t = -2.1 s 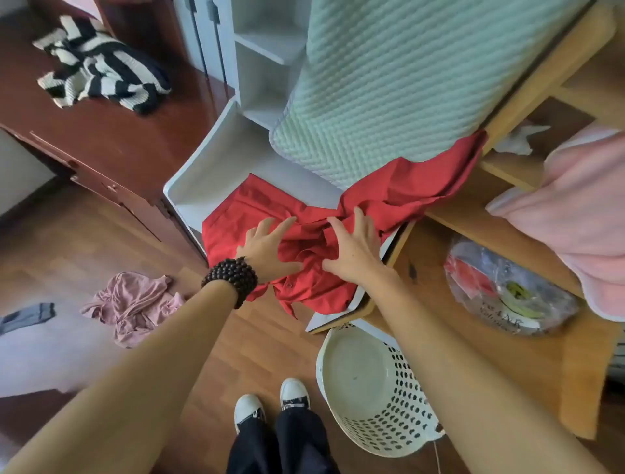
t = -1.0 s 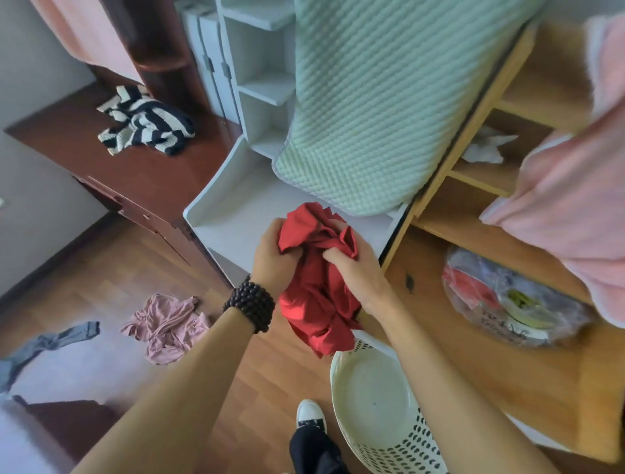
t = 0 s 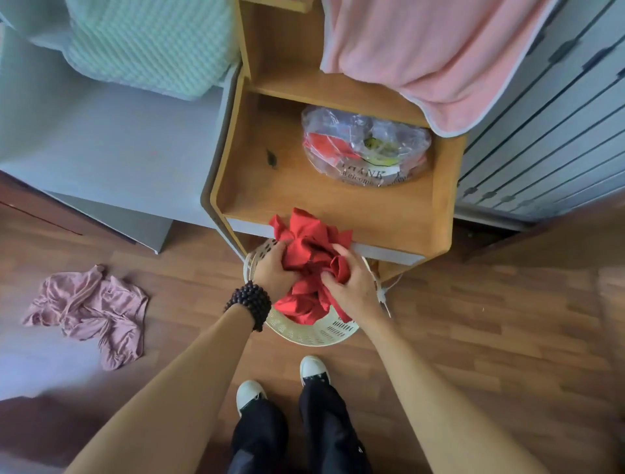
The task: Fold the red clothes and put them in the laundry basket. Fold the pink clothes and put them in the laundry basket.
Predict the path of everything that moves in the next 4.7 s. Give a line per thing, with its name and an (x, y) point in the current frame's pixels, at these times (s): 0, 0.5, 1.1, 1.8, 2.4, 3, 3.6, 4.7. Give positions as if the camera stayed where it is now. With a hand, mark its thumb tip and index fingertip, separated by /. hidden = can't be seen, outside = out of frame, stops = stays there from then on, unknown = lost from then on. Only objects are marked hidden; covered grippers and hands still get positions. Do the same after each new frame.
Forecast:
red garment: (311, 266) (292, 312) stops
pink garment: (93, 311) (93, 311) (93, 311) (93, 311) (93, 311) (95, 315) outside (175, 260)
left hand: (301, 273)/(303, 243) (263, 275)/(265, 253) outside outside (78, 329)/(46, 314) (76, 324)/(72, 317) outside (175, 225)/(191, 210)
right hand: (325, 274)/(330, 248) (305, 271)/(296, 254) outside outside (83, 312)/(56, 300) (96, 302)/(94, 301) outside (222, 237)/(222, 214)

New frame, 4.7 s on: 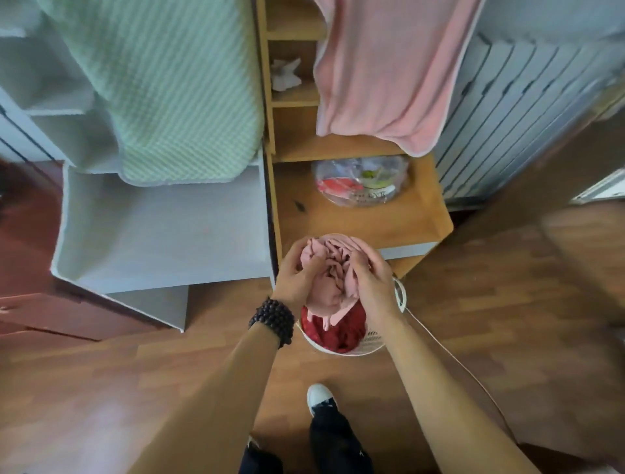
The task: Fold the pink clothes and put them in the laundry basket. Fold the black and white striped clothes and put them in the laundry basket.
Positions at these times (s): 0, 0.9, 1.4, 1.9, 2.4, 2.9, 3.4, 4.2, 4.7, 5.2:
pink garment: (330, 276) (338, 316) stops
left hand: (326, 252)/(323, 243) (255, 218)/(246, 198) outside outside outside outside outside outside outside outside
right hand: (353, 252)/(348, 238) (283, 208)/(272, 192) outside outside outside outside outside outside outside outside

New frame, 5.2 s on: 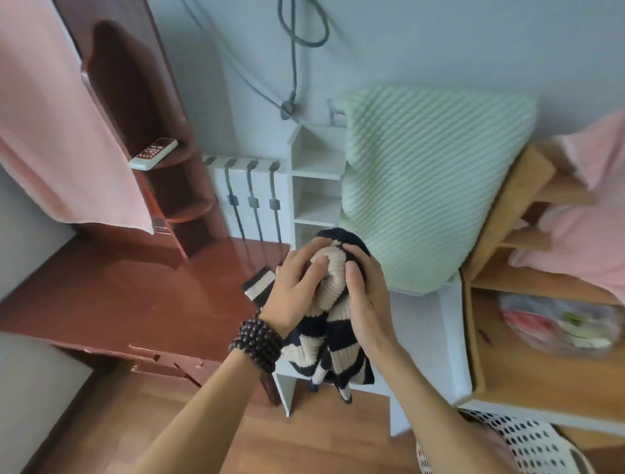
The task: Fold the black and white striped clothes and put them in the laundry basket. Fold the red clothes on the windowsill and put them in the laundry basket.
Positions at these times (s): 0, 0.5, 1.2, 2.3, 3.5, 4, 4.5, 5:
black and white striped sweater: (327, 308) (505, 411) (618, 464) outside stops
left hand: (323, 255)/(334, 240) (602, 416)/(620, 382) outside (584, 444)/(584, 409) outside outside outside outside
right hand: (348, 264)/(339, 245) outside outside outside outside outside outside outside

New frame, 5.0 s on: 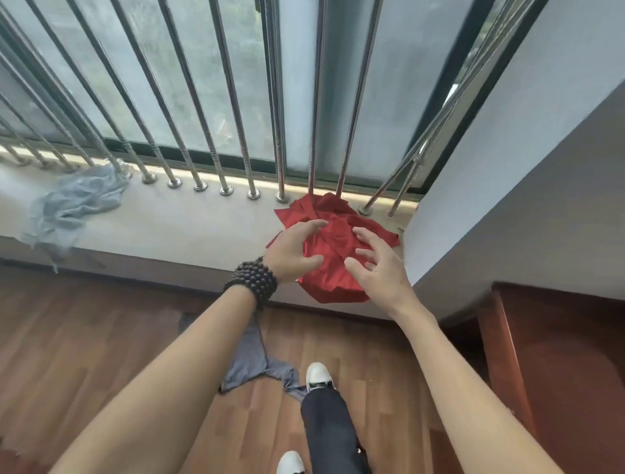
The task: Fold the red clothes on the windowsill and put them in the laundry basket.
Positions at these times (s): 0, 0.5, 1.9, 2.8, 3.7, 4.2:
red garment: (334, 246) (334, 246) (397, 210) hidden hidden hidden
left hand: (322, 258)/(325, 223) (319, 246)/(325, 214) (394, 189)/(399, 191) unknown
right hand: (344, 257)/(352, 226) (334, 245)/(341, 221) (415, 195)/(416, 189) unknown

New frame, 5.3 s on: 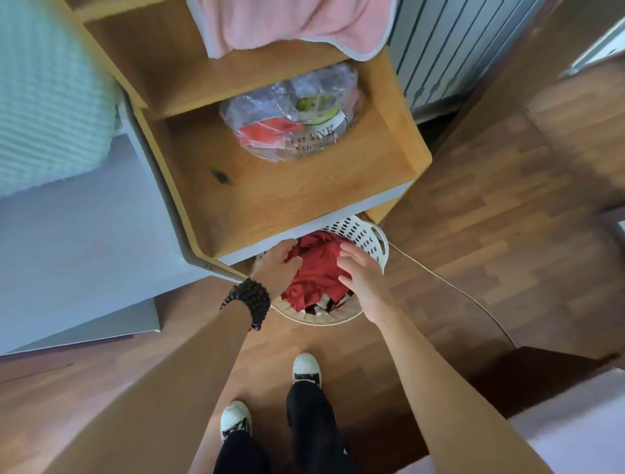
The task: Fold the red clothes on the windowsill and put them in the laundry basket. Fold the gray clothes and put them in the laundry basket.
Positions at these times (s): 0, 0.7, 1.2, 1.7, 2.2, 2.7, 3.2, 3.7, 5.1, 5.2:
left hand: (299, 258)/(297, 240) outside unknown
right hand: (338, 259)/(338, 245) outside unknown

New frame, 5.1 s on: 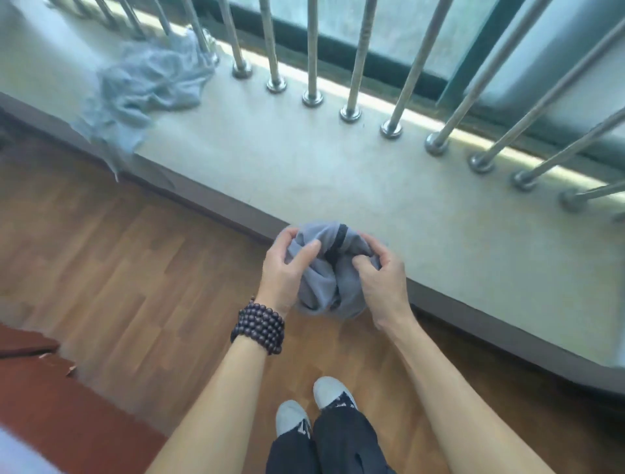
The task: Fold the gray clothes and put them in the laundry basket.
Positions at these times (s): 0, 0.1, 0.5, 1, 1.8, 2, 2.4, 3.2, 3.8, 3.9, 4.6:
gray long-sleeved top with dark zipper: (328, 266) (350, 255) (530, 261) outside hidden hidden hidden hidden outside stops
left hand: (319, 240)/(313, 238) (344, 205)/(341, 222) unknown
right hand: (357, 258)/(344, 233) (395, 224)/(383, 210) unknown

